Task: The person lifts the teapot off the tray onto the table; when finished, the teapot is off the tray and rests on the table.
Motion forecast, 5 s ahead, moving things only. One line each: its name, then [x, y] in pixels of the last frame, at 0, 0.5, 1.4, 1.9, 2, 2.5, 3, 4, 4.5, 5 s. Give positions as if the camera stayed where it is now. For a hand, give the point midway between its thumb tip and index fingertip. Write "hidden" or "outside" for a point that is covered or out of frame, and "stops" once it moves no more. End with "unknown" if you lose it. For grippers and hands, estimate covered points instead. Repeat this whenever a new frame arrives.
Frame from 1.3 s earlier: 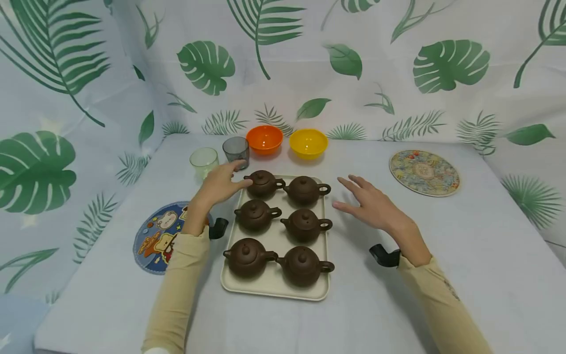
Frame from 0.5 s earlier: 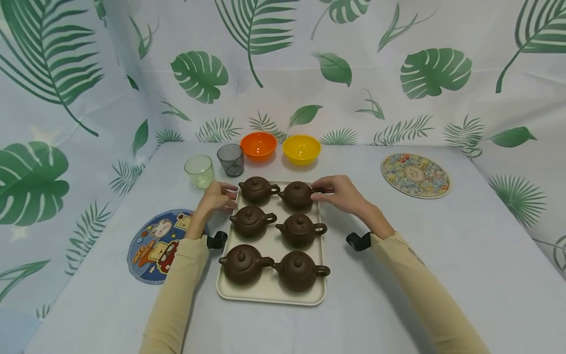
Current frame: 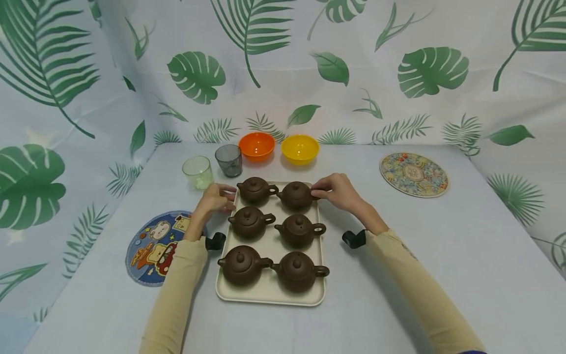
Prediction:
brown clay teapot: [296, 196] [309, 187] [395, 192] [400, 195] stops
brown clay teapot: [254, 191] [254, 191] [254, 191] [254, 191] [254, 191] [254, 191] [254, 191] [255, 192] [262, 191] [304, 183]
right hand: [320, 192] [336, 185] [423, 189] [427, 193] [427, 193] [405, 171] [316, 177] [281, 194] [289, 190] [332, 182]

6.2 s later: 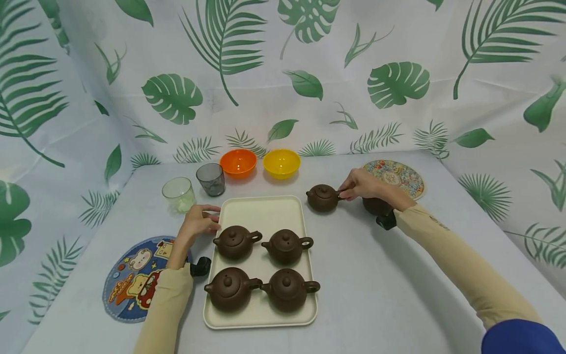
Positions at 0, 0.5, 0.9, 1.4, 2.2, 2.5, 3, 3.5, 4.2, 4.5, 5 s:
brown clay teapot: [284, 246] [284, 246] [284, 246] [285, 247] [295, 239] [330, 236] [383, 233] [390, 232] stops
right hand: [348, 195] [337, 181] [313, 220] [309, 243] [322, 235] [356, 230] [409, 230] [416, 228] [408, 211] [360, 212] [284, 223]

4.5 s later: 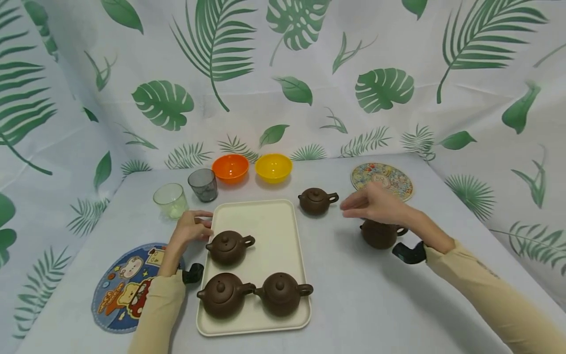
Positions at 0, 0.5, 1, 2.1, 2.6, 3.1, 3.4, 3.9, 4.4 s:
brown clay teapot: [226, 248] [226, 248] [227, 247] [257, 229] [311, 227] [320, 231] stops
right hand: [350, 213] [276, 226] [253, 240] [285, 223] [337, 221] [346, 225] [346, 225] [333, 224] [315, 285]

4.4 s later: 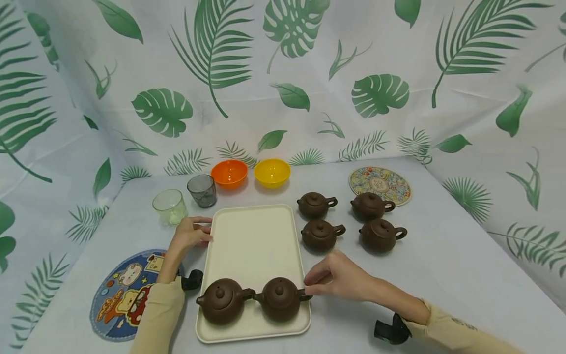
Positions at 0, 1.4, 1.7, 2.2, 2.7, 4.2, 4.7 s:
brown clay teapot: [280, 299] [320, 283] [365, 275] [387, 272] stops
right hand: [313, 289] [351, 276] [395, 271] [418, 268] [417, 265] [253, 297] [256, 293]

